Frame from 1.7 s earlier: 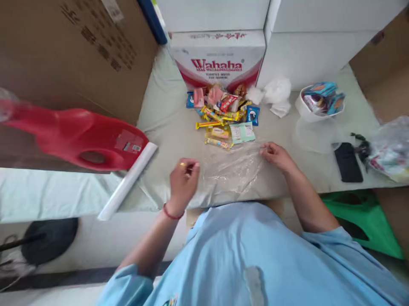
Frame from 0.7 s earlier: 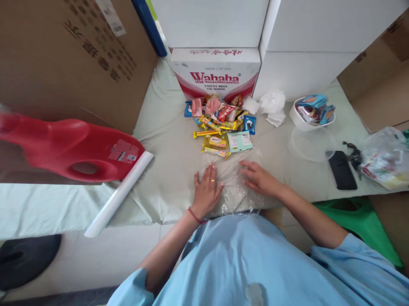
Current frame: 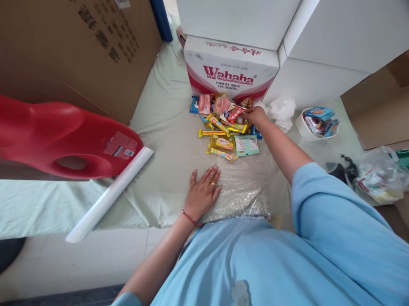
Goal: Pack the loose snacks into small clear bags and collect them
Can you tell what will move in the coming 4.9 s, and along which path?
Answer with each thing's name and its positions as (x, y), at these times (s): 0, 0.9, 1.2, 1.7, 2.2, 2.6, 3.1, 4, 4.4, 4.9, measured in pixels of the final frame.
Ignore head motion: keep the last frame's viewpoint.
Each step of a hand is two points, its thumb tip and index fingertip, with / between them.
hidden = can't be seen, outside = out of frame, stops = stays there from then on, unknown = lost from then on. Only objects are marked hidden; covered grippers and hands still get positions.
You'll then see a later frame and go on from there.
clear plastic bag: (243, 187) (239, 188) (240, 189) (241, 189) (241, 191) (238, 194) (239, 191) (241, 181) (234, 179) (246, 178)
small orange-and-white snack packet: hidden (234, 188) (240, 187) (240, 189) (240, 189) (236, 189) (244, 189) (245, 183) (242, 182) (246, 184)
left hand: (219, 187)/(222, 171) (220, 187)/(222, 172) (219, 187)/(221, 171) (204, 202)/(214, 187) (211, 216)/(217, 209) (224, 195)/(230, 184) (208, 213)/(228, 198) (214, 181)/(213, 188) (204, 178)/(202, 179) (239, 190)/(245, 181)

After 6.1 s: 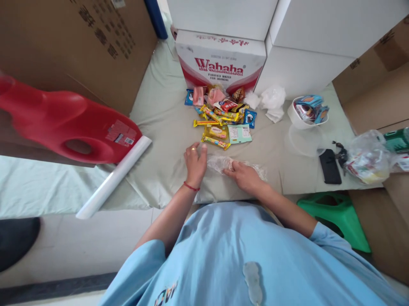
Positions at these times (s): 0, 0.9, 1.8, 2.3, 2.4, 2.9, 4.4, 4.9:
clear plastic bag: (228, 167) (247, 170) (217, 177) (221, 176) (221, 175) (208, 170) hidden (298, 141)
small orange-and-white snack packet: (229, 167) (244, 170) (217, 177) (221, 176) (221, 175) (208, 169) hidden (298, 141)
clear plastic bag: (252, 99) (252, 99) (252, 99) (252, 99) (252, 99) (252, 99) (252, 96) (257, 144)
left hand: (207, 149)/(203, 145) (242, 179)/(247, 167) (203, 186)/(209, 179) (218, 175)/(215, 172) (219, 174)/(215, 174) (212, 170)/(210, 174) (190, 188)/(196, 190) (206, 174)/(210, 173)
right hand: (232, 174)/(223, 171) (258, 173)/(256, 167) (220, 171)/(218, 172) (225, 170)/(222, 170) (224, 167)/(222, 169) (216, 183)/(206, 171) (251, 94)/(252, 92) (253, 139)/(255, 144)

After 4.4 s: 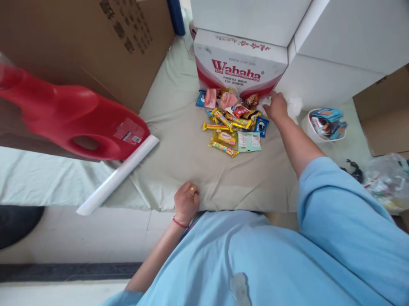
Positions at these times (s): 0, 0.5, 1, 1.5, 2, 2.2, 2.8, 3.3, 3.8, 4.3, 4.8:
clear plastic bag: (266, 104) (267, 158) (249, 172) (244, 176) (244, 177) (241, 177) (238, 176) (231, 175) (224, 172) (226, 178) (225, 186)
left hand: (192, 194)/(198, 196) (211, 182)/(215, 181) (239, 180)/(234, 180) (228, 177)/(221, 178) (231, 183)/(229, 178) (238, 184)/(236, 178) (225, 179)/(224, 173) (198, 187)/(202, 185) (195, 185)/(201, 184) (195, 180)/(197, 183) (219, 184)/(218, 183)
right hand: (265, 101)/(266, 100) (264, 152)/(265, 156) (257, 177)/(258, 178) (263, 177)/(258, 174) (253, 176)/(255, 177) (251, 176)/(252, 179) (253, 174)/(252, 174) (267, 170)/(269, 167) (240, 159)/(237, 160) (234, 198)/(233, 200) (227, 175)/(227, 159)

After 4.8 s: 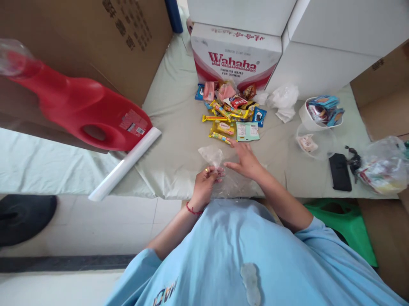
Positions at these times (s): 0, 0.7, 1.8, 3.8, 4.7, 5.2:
clear plastic bag: (224, 170) (231, 169) (233, 167) (228, 170) (230, 174) (229, 175)
pink snack packet: (227, 92) (227, 92) (244, 84) (233, 162) stops
pink snack packet: (209, 91) (209, 91) (209, 91) (206, 89) (233, 157) (235, 162)
left hand: (219, 169)/(218, 170) (199, 160)/(198, 156) (215, 164)/(213, 150) (210, 166)/(210, 152) (211, 165)/(211, 152) (213, 166)/(207, 150)
right hand: (226, 162)/(225, 146) (254, 152)/(252, 157) (250, 81)/(256, 85) (215, 91)/(207, 84) (229, 164)/(224, 151) (238, 166)/(230, 156)

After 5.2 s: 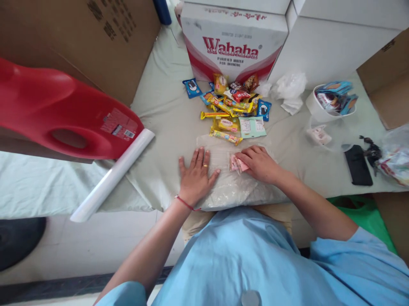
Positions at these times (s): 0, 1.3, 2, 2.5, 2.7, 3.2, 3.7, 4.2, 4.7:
pink snack packet: (239, 164) (232, 166) (231, 168) (230, 164) (232, 170) (233, 164) (231, 167) (236, 167) (237, 166)
pink snack packet: (242, 162) (231, 163) (230, 165) (229, 161) (231, 167) (233, 162) (230, 164) (236, 163) (237, 163)
right hand: (246, 167)/(235, 156) (231, 170)/(226, 158) (228, 175)/(222, 158) (230, 169)/(225, 157) (234, 172)/(225, 164) (231, 167)/(229, 157) (233, 177)/(226, 158) (260, 187)/(254, 186) (255, 169)/(249, 170)

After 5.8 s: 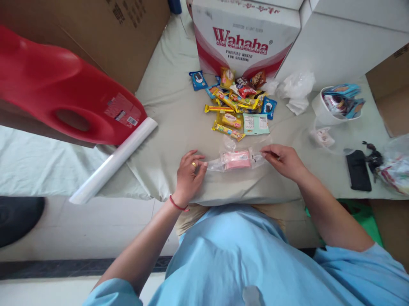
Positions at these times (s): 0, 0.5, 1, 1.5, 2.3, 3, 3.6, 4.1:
left hand: (205, 164)/(205, 169) (204, 165)/(203, 166) (203, 159)/(200, 162) (223, 160)/(232, 158) (227, 160)/(230, 157) (206, 159)/(202, 145) (201, 162)/(200, 158) (216, 163)/(214, 158)
right hand: (264, 155)/(259, 155) (223, 145)/(212, 146) (201, 136)/(203, 134) (198, 138)/(200, 133) (222, 133)/(218, 134) (227, 171)/(215, 172) (233, 169)/(215, 162) (233, 168)/(219, 167)

